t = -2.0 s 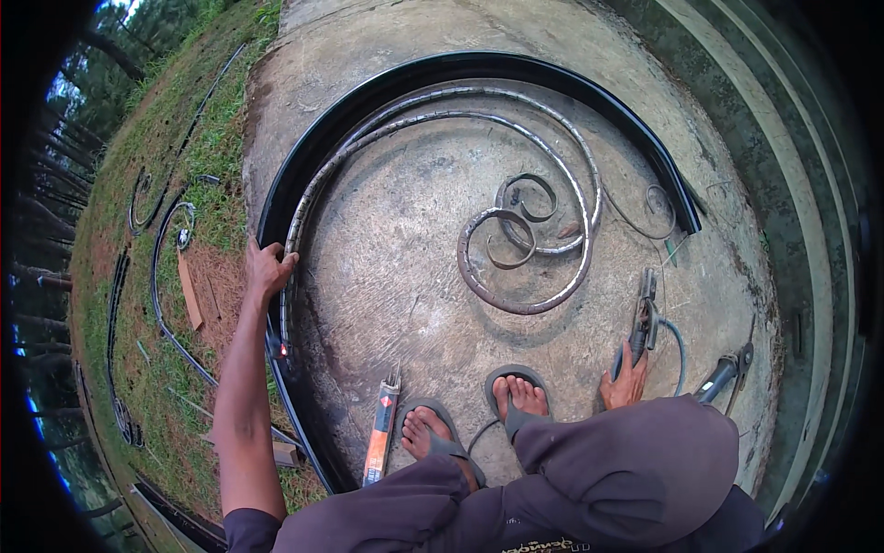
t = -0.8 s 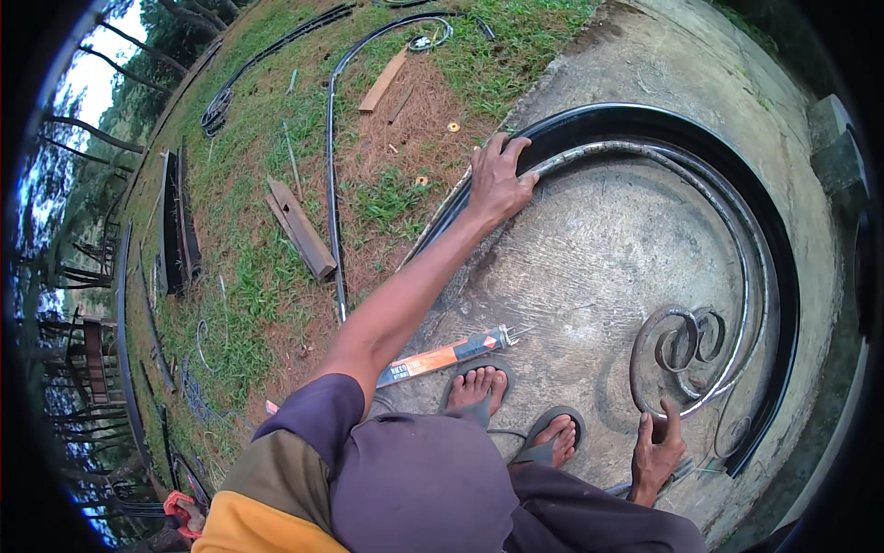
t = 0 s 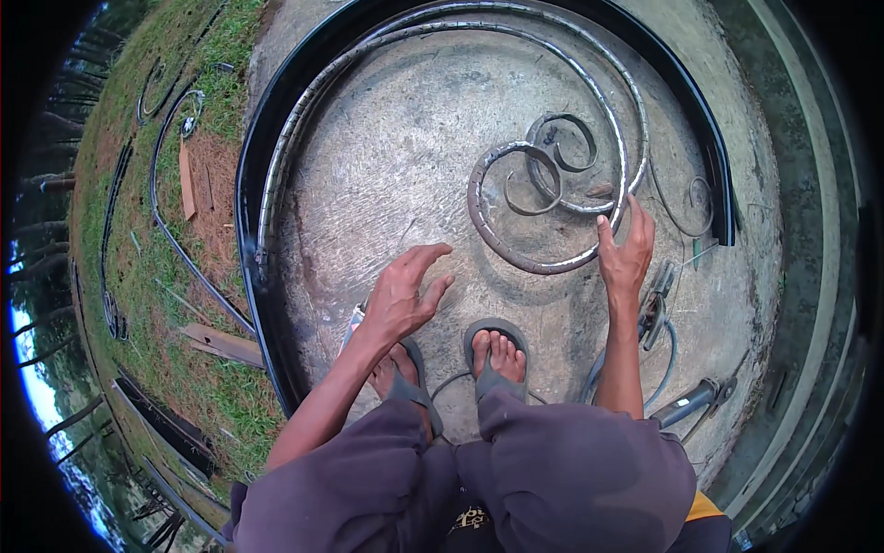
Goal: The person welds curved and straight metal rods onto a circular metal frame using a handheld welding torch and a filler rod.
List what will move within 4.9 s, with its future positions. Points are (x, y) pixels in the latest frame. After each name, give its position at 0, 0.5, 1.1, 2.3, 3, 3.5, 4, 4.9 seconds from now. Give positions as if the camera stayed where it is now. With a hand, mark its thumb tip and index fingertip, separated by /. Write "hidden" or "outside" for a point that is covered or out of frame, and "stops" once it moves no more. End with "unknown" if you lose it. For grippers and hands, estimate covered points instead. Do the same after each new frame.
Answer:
welding electrode holder: (655, 304) (655, 304) (655, 304) (655, 304) (655, 304) (655, 304) (655, 321) (649, 324)
spiral-bent steel pipe: (597, 91) (574, 64) (560, 51) (568, 66) (561, 62) stops
left hand: (450, 280)/(447, 250) (442, 280)/(439, 254) (315, 177)/(292, 142) (282, 158)/(253, 123) (216, 209)/(197, 197) (218, 225)/(202, 214) (261, 188)/(231, 160) (281, 147)/(265, 95)
right hand: (603, 219)/(631, 195) (611, 187)/(633, 185) (622, 193)/(634, 189) (631, 191)/(639, 191) (634, 180)/(649, 180) (648, 202)/(668, 195) (648, 321)/(684, 316) (622, 335)/(667, 319)

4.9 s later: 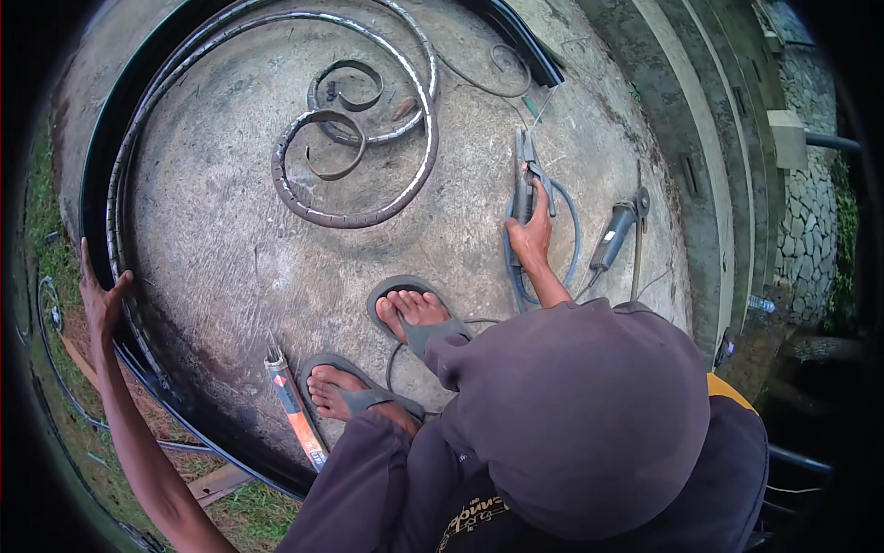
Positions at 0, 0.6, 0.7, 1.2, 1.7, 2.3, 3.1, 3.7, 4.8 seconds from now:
welding electrode holder: (526, 191) (433, 258) (316, 341) (249, 424) (255, 410) (242, 412) (246, 416) (236, 432) (217, 375)
thin welding rod: (540, 109) (282, 110) (213, 128) (193, 388) (193, 380) (189, 372) (196, 378) (196, 374) (215, 369)
left hand: (121, 272)/(83, 236) (112, 316)/(76, 297) (106, 303)/(78, 297) (135, 279)/(82, 239) (136, 278)/(86, 230) (136, 279)/(89, 232) (135, 276)/(86, 231) (131, 285)/(79, 237) (106, 273)/(63, 249)
right hand: (510, 218)/(542, 178) (560, 216)/(569, 122) (497, 243)/(489, 130) (411, 355)/(318, 305) (407, 358)/(319, 305) (405, 355)/(316, 300) (406, 362)/(321, 306) (404, 350)/(313, 304) (389, 339)/(339, 217)

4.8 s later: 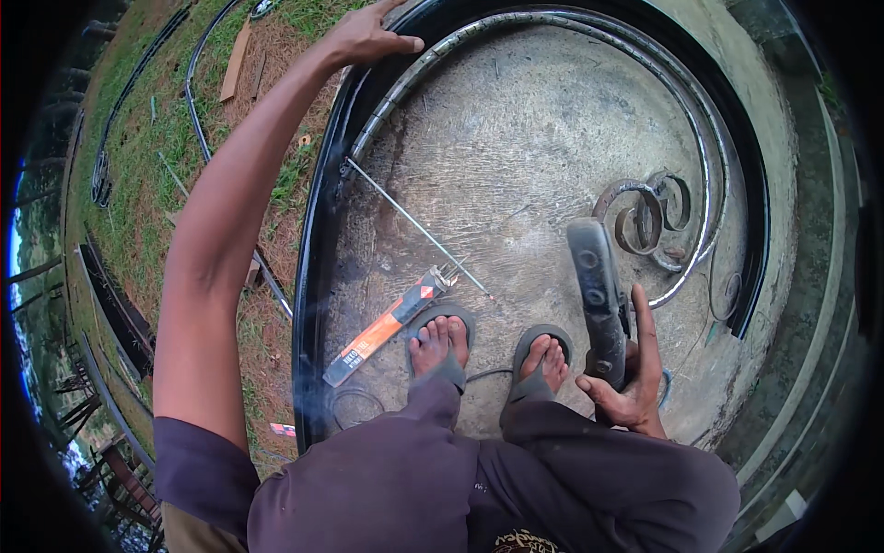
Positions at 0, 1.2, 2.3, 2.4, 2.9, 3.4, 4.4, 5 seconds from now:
welding electrode holder: (601, 307) (617, 333) (554, 337) (553, 335) (560, 303) (528, 298) (531, 317) (525, 321)
thin welding rod: (420, 228) (285, 109) (444, 268) (443, 268) (462, 189) (421, 189) (419, 210) (415, 223)
left hand: (416, 49)/outside (332, 126)/(339, 112) (504, 289)/(495, 284) (511, 293)/(504, 285) (570, 360)/(556, 329) (566, 329)/(553, 319) (567, 364)/(550, 344) (562, 369)/(545, 346)
right hand: (580, 380)/(637, 286) (591, 354)/(604, 312) (563, 355)/(585, 317) (563, 354)/(584, 316) (561, 331)/(582, 274) (544, 356)/(587, 316) (548, 365)/(565, 301) (546, 370)/(557, 305)

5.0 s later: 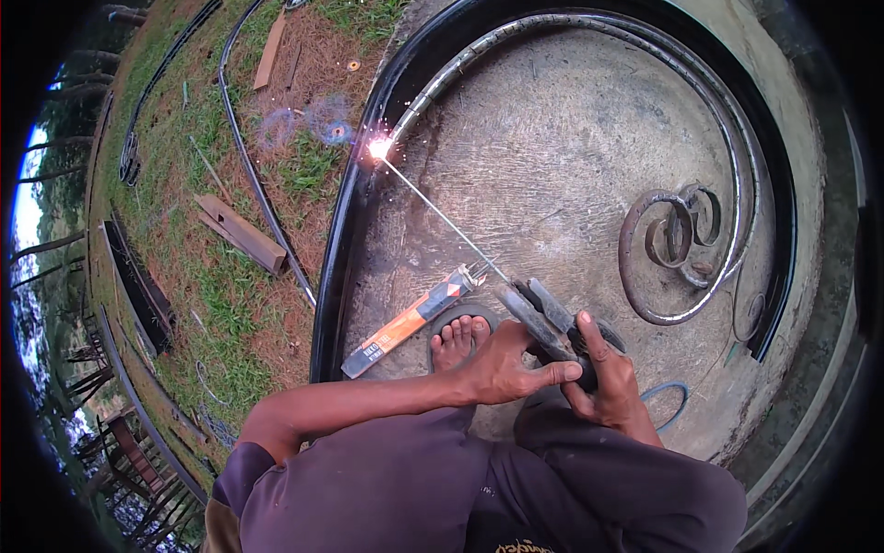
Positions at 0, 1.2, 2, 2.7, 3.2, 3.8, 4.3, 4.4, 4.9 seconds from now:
thin welding rod: (446, 220) (443, 216) (445, 222) (437, 233) stops

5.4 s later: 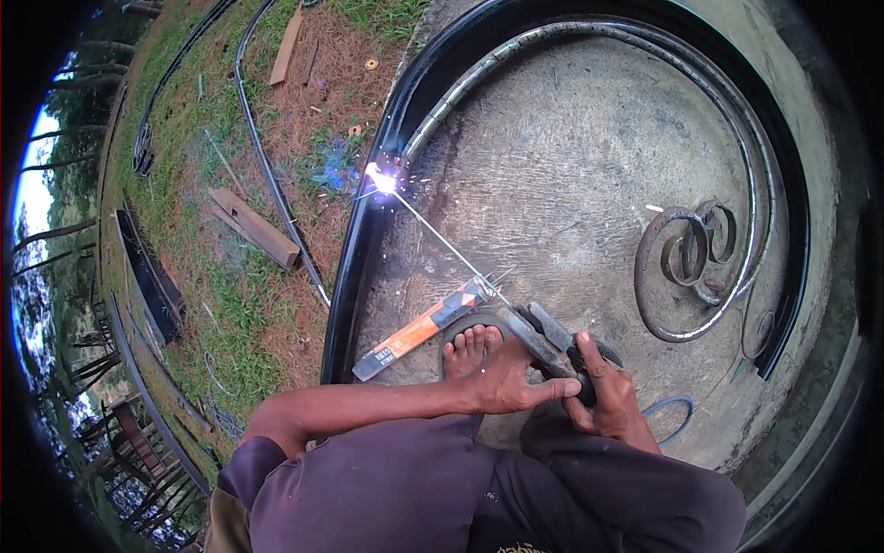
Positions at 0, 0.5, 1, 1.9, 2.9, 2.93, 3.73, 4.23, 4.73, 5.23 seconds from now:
welding electrode holder: (551, 348) (550, 346) (748, 384) (716, 403) hidden hidden (706, 153) stops
thin welding rod: (452, 247) (449, 248) (777, 194) (755, 350) hidden hidden hidden hidden hidden hidden
spiral-bent steel pipe: (745, 163) (745, 163) (745, 163) (745, 163) (745, 163) (745, 163) (735, 145) (733, 146) (739, 145) (724, 126)
left hand: (582, 394)/(564, 360) (579, 392)/(556, 358) (609, 401)/(619, 370) (636, 345)/(636, 329) (509, 69)/outside (502, 73)/outside (469, 95)/(464, 18) (487, 96)/(487, 29) (478, 86)/(473, 13) (572, 141)/(581, 99)
right hand: (565, 394)/(582, 333) (569, 397)/(580, 332) (688, 375)/(714, 346) (686, 401)/(690, 410) (746, 216)/(770, 207) (745, 213)/(768, 207) (756, 207)/(762, 211) (750, 207)/(758, 211) (750, 177)/(757, 178) (746, 172)/(755, 165)

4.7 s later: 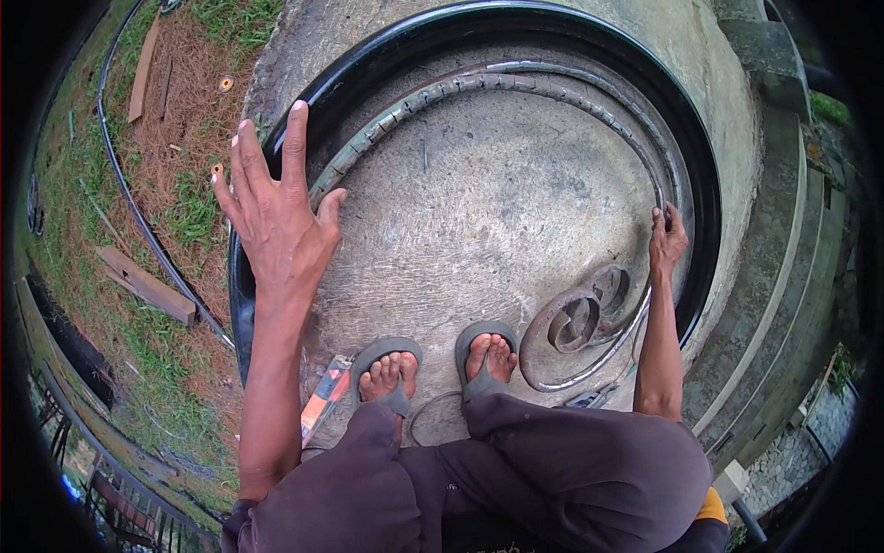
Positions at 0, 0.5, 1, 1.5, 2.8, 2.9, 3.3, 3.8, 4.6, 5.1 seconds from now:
spiral-bent steel pipe: (649, 169) (635, 150) (601, 109) (567, 108) (451, 243) stops
left hand: (327, 190)/(306, 101) (442, 266)/(454, 220) (489, 316)/(496, 278) (490, 333)/(492, 300) (399, 357)/(399, 338) (402, 360)/(400, 342) (364, 387)/(356, 362) (361, 393)/(350, 365) (359, 391)/(348, 366) (330, 354)/(299, 317)
right hand: (656, 208)/(665, 204) (653, 205)/(665, 195) (638, 163)/(652, 145) (570, 120)/(578, 83) (497, 93)/(429, 18) (472, 101)/(373, 29) (415, 115)/(306, 74) (465, 93)/(367, 16) (461, 66)/(371, 21) (453, 79)/(372, 25)

